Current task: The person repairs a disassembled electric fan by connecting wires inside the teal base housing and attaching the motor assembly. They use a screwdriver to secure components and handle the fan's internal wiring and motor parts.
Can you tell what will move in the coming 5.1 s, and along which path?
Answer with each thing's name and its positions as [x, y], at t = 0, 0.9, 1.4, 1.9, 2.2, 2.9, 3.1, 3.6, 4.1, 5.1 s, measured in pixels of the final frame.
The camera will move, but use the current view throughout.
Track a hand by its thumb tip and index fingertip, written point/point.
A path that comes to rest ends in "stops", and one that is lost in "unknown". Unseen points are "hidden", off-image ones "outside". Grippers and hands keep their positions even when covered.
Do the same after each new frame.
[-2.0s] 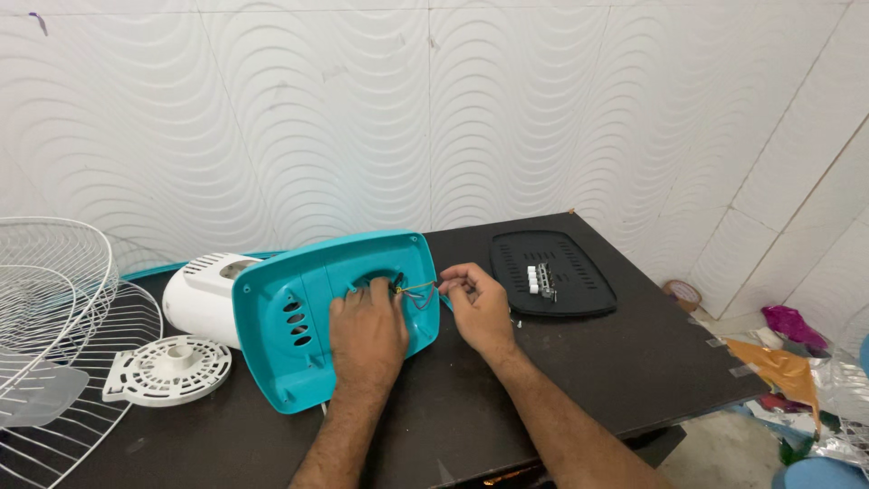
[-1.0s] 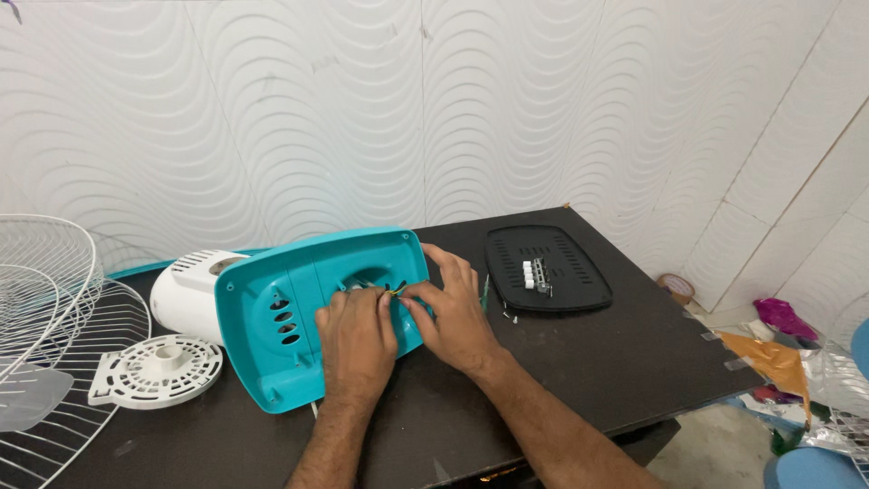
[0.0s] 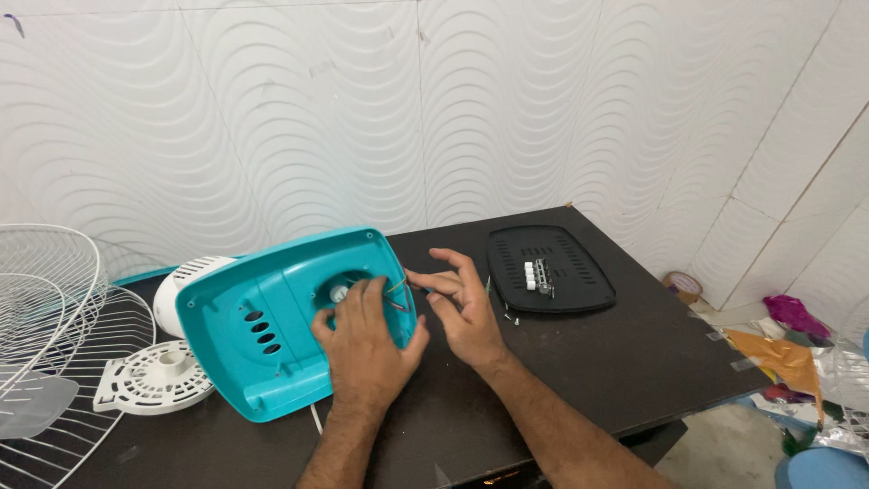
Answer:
teal fan base housing: [295, 321] [310, 315] [324, 314] [324, 319] [328, 318] [325, 320] [322, 320] stops
bundle of thin colored wires: [401, 293] [403, 305] [395, 299] [397, 313] [401, 316] [398, 315] [395, 314] [402, 307] [405, 303] [398, 300]
left hand: [421, 322]/[380, 277] [419, 334]/[386, 282] [361, 325]/[363, 283] [383, 334]/[381, 321] [390, 339]/[392, 321] [394, 343]/[388, 331] [392, 339]/[385, 332] [366, 339]/[370, 323] [390, 336]/[390, 308] [394, 311]/[395, 304]
right hand: [430, 295]/[431, 252] [424, 285]/[415, 259] [411, 316]/[408, 301] [414, 325]/[413, 317] [408, 330]/[412, 316] [408, 325]/[411, 307] [408, 327]/[409, 309] [443, 298]/[435, 269] [448, 292]/[441, 278] [407, 308]/[405, 300]

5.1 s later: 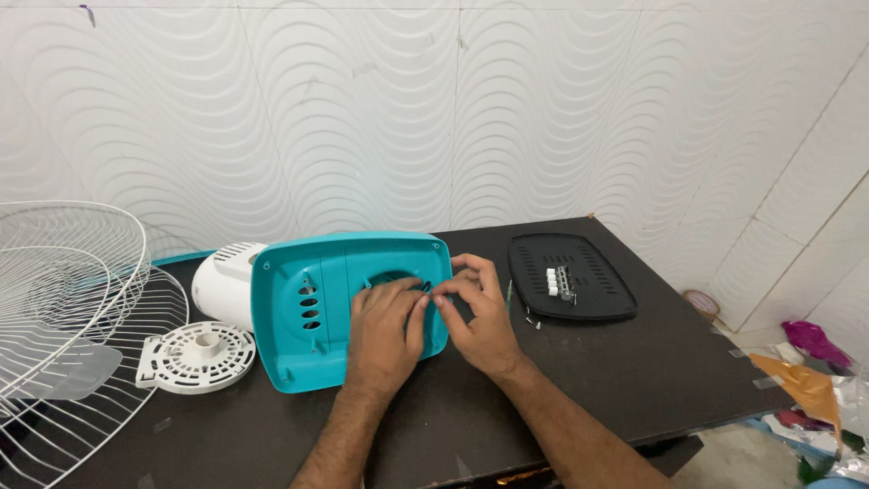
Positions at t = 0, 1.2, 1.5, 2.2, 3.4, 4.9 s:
right hand: [435, 300]/[434, 292] [431, 303]/[431, 296] [429, 303]/[429, 296] [442, 289]/[430, 270] [441, 289]/[433, 278] [435, 293]/[432, 287]

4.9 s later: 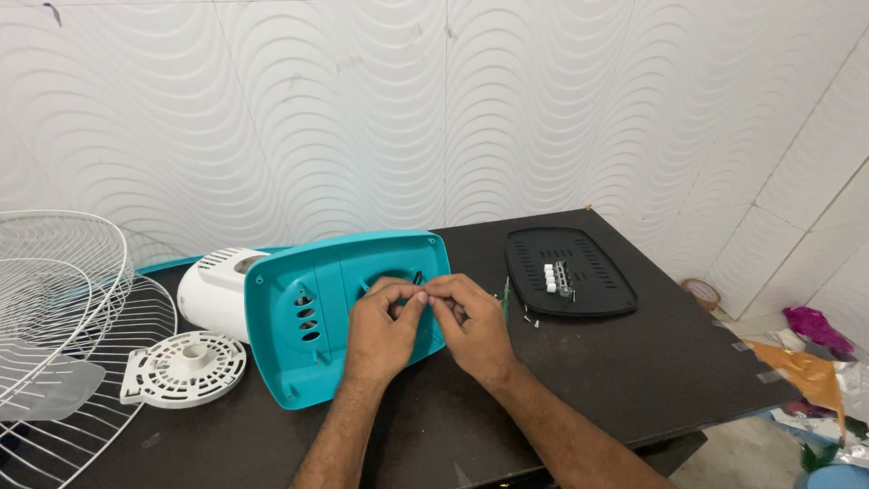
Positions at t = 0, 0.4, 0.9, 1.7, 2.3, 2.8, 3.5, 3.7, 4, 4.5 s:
left hand: [424, 294]/[423, 292] [421, 304]/[418, 294] [419, 303]/[413, 298] [418, 291]/[414, 293] [418, 301]/[407, 292] [414, 297]/[403, 317] [414, 294]/[415, 315] [416, 309]/[405, 306] [415, 308]/[407, 306] [413, 307]/[408, 296]

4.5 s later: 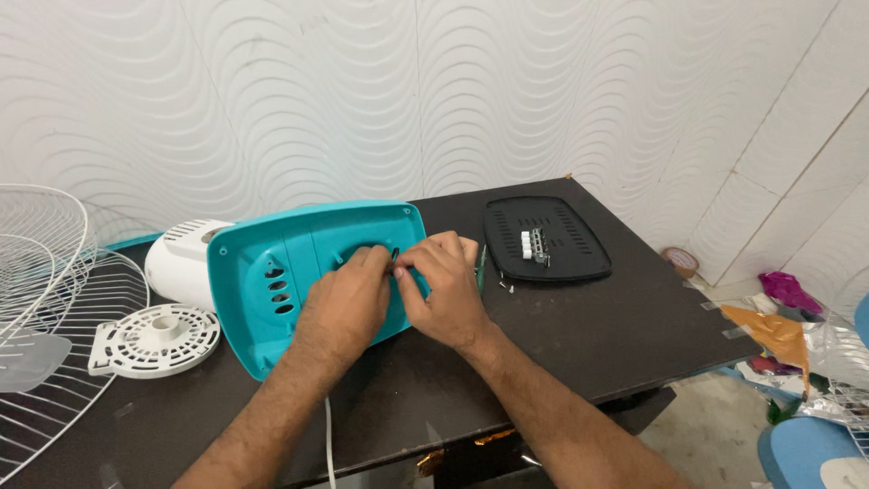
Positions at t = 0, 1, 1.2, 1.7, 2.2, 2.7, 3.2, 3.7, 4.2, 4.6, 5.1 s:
left hand: [385, 278]/[379, 267] [383, 267]/[383, 264] [382, 271]/[383, 280] [391, 273]/[382, 269] [374, 283]/[379, 272] [381, 270]/[376, 280] [381, 277]/[376, 269] [388, 272]/[389, 256] [374, 280]/[378, 267] [370, 284]/[374, 288] [376, 281]/[376, 274]

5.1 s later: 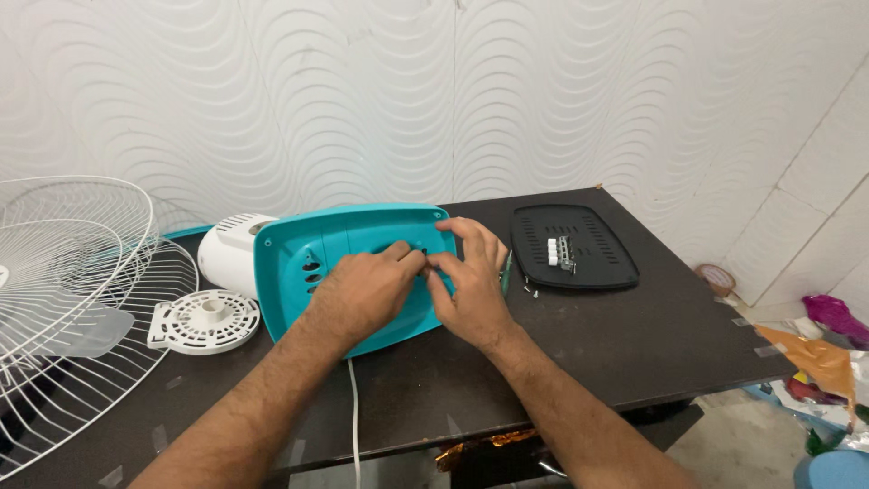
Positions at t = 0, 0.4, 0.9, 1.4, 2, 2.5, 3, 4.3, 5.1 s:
left hand: [407, 277]/[407, 270] [417, 269]/[413, 279] [415, 271]/[409, 265] [419, 266]/[412, 277] [421, 261]/[408, 269] [411, 277]/[409, 271] [425, 261]/[420, 279] stops

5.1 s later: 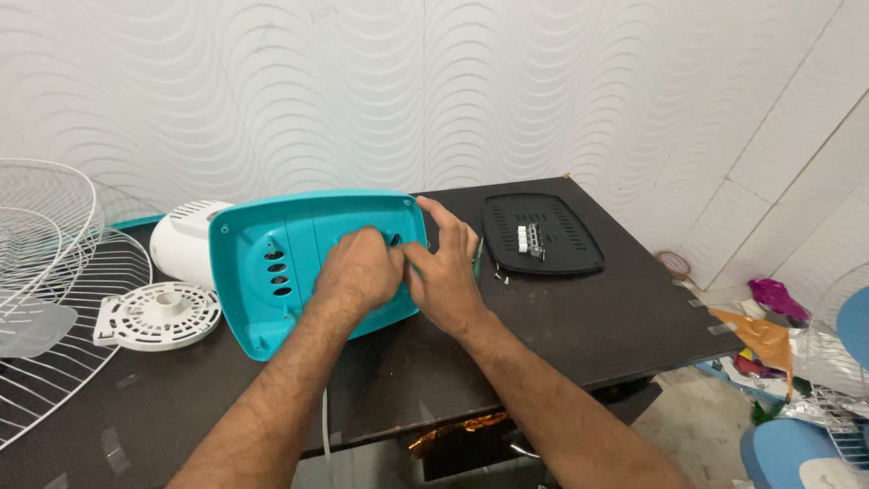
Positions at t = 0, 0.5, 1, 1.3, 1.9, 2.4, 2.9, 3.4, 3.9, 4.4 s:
teal fan base housing: [318, 269] [331, 273] [339, 269] [365, 260] [412, 244] [435, 224] [446, 222] stops
white fan motor assembly: [190, 243] [190, 243] [190, 243] [190, 243] [190, 243] [195, 258] [212, 259] [211, 260] [221, 260] [275, 282]
bundle of thin colored wires: [396, 244] [403, 252] [436, 192] stops
left hand: [398, 247]/[379, 255] [406, 256]/[387, 246] [256, 251]/[169, 211] [299, 283]/[255, 234] [314, 306]/[307, 269] [244, 252]/[203, 209] [258, 281]/[235, 232] [252, 278]/[226, 234] [258, 286]/[240, 233] [313, 304]/[271, 236]
right hand: [404, 262]/[402, 256] [429, 247]/[436, 222] [410, 232]/[420, 199] [318, 297]/[324, 251] [364, 285]/[391, 237] [420, 268]/[432, 225] [390, 295]/[386, 281] [295, 306]/[311, 302] [317, 299]/[325, 301] [359, 245]/[353, 250]

